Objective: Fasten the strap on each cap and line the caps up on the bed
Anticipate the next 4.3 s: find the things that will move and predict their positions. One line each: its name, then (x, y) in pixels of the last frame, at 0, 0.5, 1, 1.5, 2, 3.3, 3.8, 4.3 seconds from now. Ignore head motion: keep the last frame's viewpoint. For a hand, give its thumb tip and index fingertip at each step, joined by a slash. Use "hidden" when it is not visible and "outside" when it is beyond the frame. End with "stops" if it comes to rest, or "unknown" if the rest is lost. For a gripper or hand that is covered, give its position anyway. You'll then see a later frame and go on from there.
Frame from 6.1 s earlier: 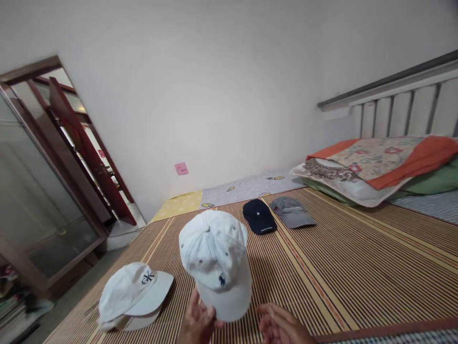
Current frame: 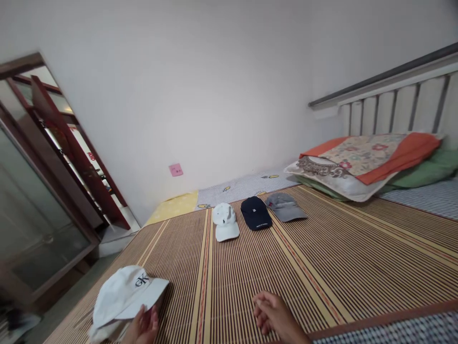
white cap with CK logo: (129, 294) (157, 245) (245, 265) (250, 253) (249, 252) (239, 237) stops
left hand: (151, 309)/(145, 305) (176, 270)/(171, 259) (235, 281)/(237, 267) (228, 248)/(244, 244) (222, 249)/(230, 244) unknown
right hand: (253, 297)/(253, 303) (252, 288)/(252, 299) (260, 245)/(254, 243) (264, 242)/(254, 244) (263, 239)/(250, 244) (265, 225)/(262, 228) (264, 230)/(260, 225) (266, 221)/(263, 219)

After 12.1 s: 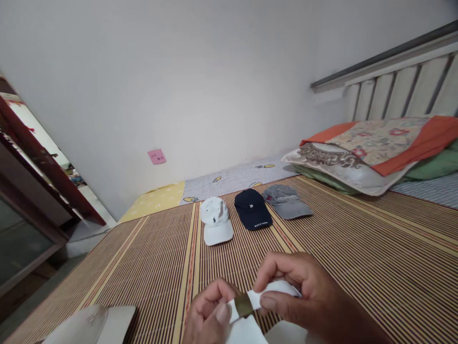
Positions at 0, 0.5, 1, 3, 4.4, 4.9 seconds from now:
white cap with CK logo: (258, 327) (254, 329) (272, 325) (266, 334) (261, 335) (262, 333)
right hand: (258, 301)/(259, 298) (258, 288)/(252, 286) (273, 284)/(262, 280) (258, 315)/(252, 301) (260, 326)/(249, 305) (256, 312)/(257, 309)

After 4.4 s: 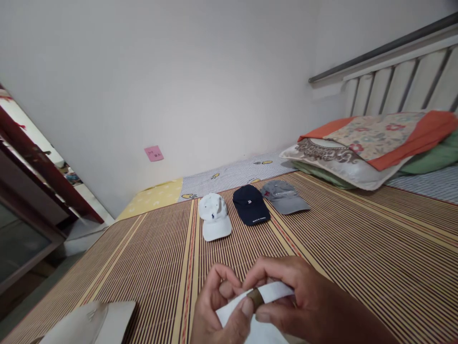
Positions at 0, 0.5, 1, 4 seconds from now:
white cap with CK logo: (259, 326) (259, 324) (276, 329) (189, 296)
right hand: (258, 317)/(247, 297) (254, 305)/(255, 301) (256, 286)/(272, 291) (230, 283)/(217, 288)

